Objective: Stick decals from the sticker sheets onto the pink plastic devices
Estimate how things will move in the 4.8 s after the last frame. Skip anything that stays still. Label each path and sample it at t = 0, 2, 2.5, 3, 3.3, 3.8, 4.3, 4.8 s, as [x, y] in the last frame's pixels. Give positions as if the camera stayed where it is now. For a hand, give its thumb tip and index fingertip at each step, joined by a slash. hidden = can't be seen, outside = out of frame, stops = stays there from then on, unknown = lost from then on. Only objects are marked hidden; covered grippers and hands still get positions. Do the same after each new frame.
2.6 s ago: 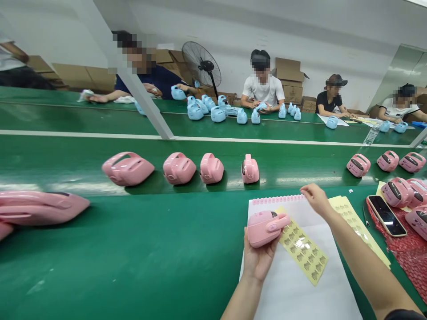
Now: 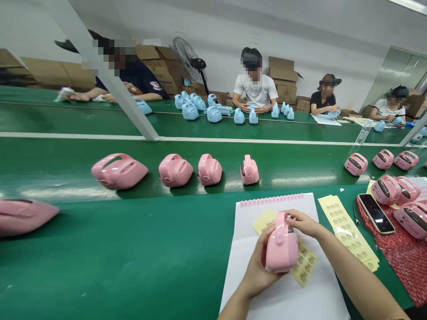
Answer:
pink plastic device with handle: [282, 246] [302, 166] stops
pink plastic device with handle: [250, 171] [247, 235] [242, 231] [250, 233] [253, 236] [252, 236] [252, 236] [247, 235]
yellow sticker sheet: [298, 259] [298, 259] [283, 246] [293, 252] stops
left hand: [287, 269]/[273, 228] [220, 246]/[235, 226] [220, 229]/[230, 215] [233, 235]/[232, 219] [239, 237]/[237, 221] [238, 236]/[236, 222] [238, 237]/[237, 222] [226, 238]/[233, 222]
right hand: [282, 222]/[280, 222] [276, 216]/[275, 217] [273, 224]/[275, 226] [266, 229]/[270, 228] [260, 232]/[263, 234] [259, 235]/[261, 236] [260, 233]/[262, 234] [269, 228]/[268, 230]

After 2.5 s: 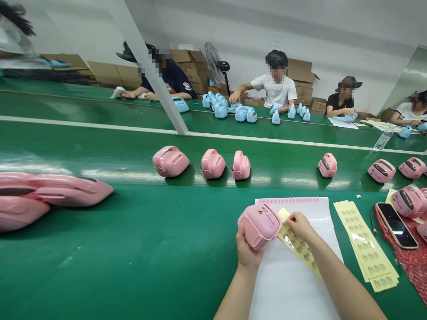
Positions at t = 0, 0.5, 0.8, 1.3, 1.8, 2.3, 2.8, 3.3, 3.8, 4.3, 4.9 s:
pink plastic device with handle: [259, 225] [266, 228] [268, 231] [267, 231] [267, 231] [263, 230] [254, 226] [262, 227] [262, 228] stops
yellow sticker sheet: [298, 244] [314, 253] stops
left hand: [241, 220]/[248, 209] [252, 228]/[250, 212] [257, 230]/[254, 215] [256, 229]/[253, 215] [256, 229]/[254, 216] [246, 229]/[251, 215] [232, 225]/[251, 209] [238, 231]/[263, 210] [242, 229]/[263, 213] [244, 229]/[263, 216] [250, 229]/[268, 214]
right hand: [287, 222]/[288, 224] [284, 225]/[287, 225] [277, 228]/[280, 230] [276, 230]/[277, 231] [276, 228]/[279, 230] [286, 225]/[284, 227] [292, 216]/[291, 213] [315, 205]/[312, 206] [278, 226]/[280, 227] [275, 229]/[279, 234] [304, 198]/[304, 193]

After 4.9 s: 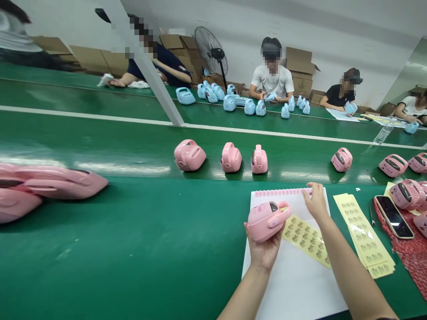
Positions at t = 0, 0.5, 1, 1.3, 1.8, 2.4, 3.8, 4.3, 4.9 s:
pink plastic device with handle: [266, 221] [286, 226] [300, 232] [300, 233] [300, 232] [301, 231] [321, 159] [328, 162] [328, 162]
pink plastic device with handle: [259, 160] [259, 160] [259, 160] [259, 160] [259, 160] [259, 160] [259, 160] [272, 161] [263, 222]
yellow sticker sheet: [306, 239] [306, 239] [306, 239] [306, 239] [306, 239] [306, 239] [300, 240] [302, 246] [306, 254]
left hand: [250, 221]/[268, 207] [283, 235]/[271, 204] [298, 247]/[292, 218] [298, 250]/[292, 221] [299, 249]/[293, 220] [299, 251]/[292, 219] [306, 250]/[312, 244] [289, 228]/[293, 215] [244, 230]/[245, 210]
right hand: [303, 191]/[304, 186] [309, 193]/[308, 194] [300, 219]/[301, 220] [301, 226]/[301, 229] [301, 225]/[298, 229] [299, 232]/[292, 215] [299, 156]/[302, 152] [281, 164]/[284, 166] [290, 217]/[290, 219]

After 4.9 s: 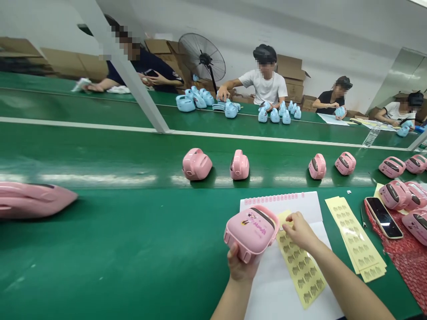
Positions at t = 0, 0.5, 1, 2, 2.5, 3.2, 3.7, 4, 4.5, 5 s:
pink plastic device with handle: [252, 232] [253, 231] [253, 232] [258, 234] [248, 231] [246, 225] [248, 225] [249, 228] stops
left hand: [233, 241]/[235, 219] [234, 226]/[242, 211] [236, 226]/[242, 211] [246, 229]/[245, 214] [228, 227]/[242, 213] [226, 230]/[242, 212] [227, 231]/[248, 212] [230, 233]/[251, 215] [235, 233]/[251, 216] [233, 234]/[253, 216]
right hand: [282, 224]/[283, 226] [281, 229]/[281, 231] [284, 236]/[286, 236] [267, 230]/[271, 232] [292, 220]/[294, 223] [303, 197]/[300, 196] [294, 200]/[292, 202] [260, 225]/[263, 229] [266, 222]/[265, 228] [258, 232]/[265, 209]

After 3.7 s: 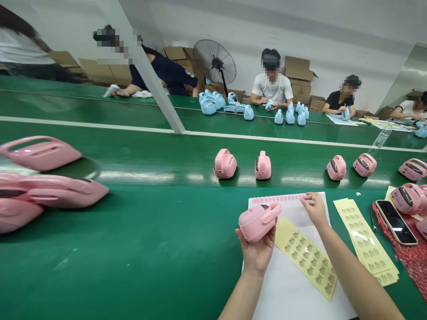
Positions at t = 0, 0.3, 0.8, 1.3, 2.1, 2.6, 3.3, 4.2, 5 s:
pink plastic device with handle: [258, 222] [259, 225] [259, 227] [263, 226] [261, 226] [260, 227] [289, 230] [292, 232] [297, 238]
left hand: [238, 227]/[257, 210] [240, 230]/[260, 213] [245, 229]/[260, 214] [244, 230]/[262, 214] [243, 229]/[261, 213] [245, 230]/[260, 213] [293, 245]/[278, 214] [290, 246]/[281, 217] [294, 257]/[284, 222]
right hand: [302, 199]/[300, 202] [269, 223]/[272, 227] [275, 220]/[274, 226] [268, 230]/[274, 207] [273, 224]/[269, 222] [275, 227]/[270, 228] [297, 204]/[299, 205] [291, 224]/[291, 228] [290, 215]/[288, 204]

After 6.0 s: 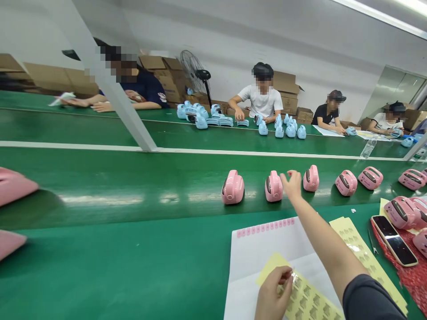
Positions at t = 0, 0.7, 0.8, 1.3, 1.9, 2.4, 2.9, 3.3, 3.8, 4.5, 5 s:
pink plastic device with handle: [274, 187] [260, 269] [259, 266] [265, 268] [272, 273] [275, 275] [274, 274] [262, 269] [253, 263] [252, 266] [253, 267]
yellow sticker sheet: [300, 294] [312, 306] [312, 306] [308, 306] outside stops
left hand: [292, 276]/[294, 274] [240, 292]/[257, 251] [238, 282]/[255, 249] [250, 265]/[256, 247] [260, 275]/[256, 249] [266, 273]/[258, 247] [266, 271]/[259, 250] [242, 267]/[255, 246] [228, 267]/[251, 245] [226, 273]/[254, 247] [228, 273]/[254, 249]
right hand: [284, 176]/[286, 173] [288, 240]/[285, 252] [291, 253]/[292, 252] [295, 271]/[296, 273] [281, 273]/[286, 273] [284, 272]/[288, 274] [286, 270]/[288, 275] [296, 262]/[297, 266] [296, 220]/[291, 217] [264, 259]/[268, 261] [264, 261]/[269, 266]

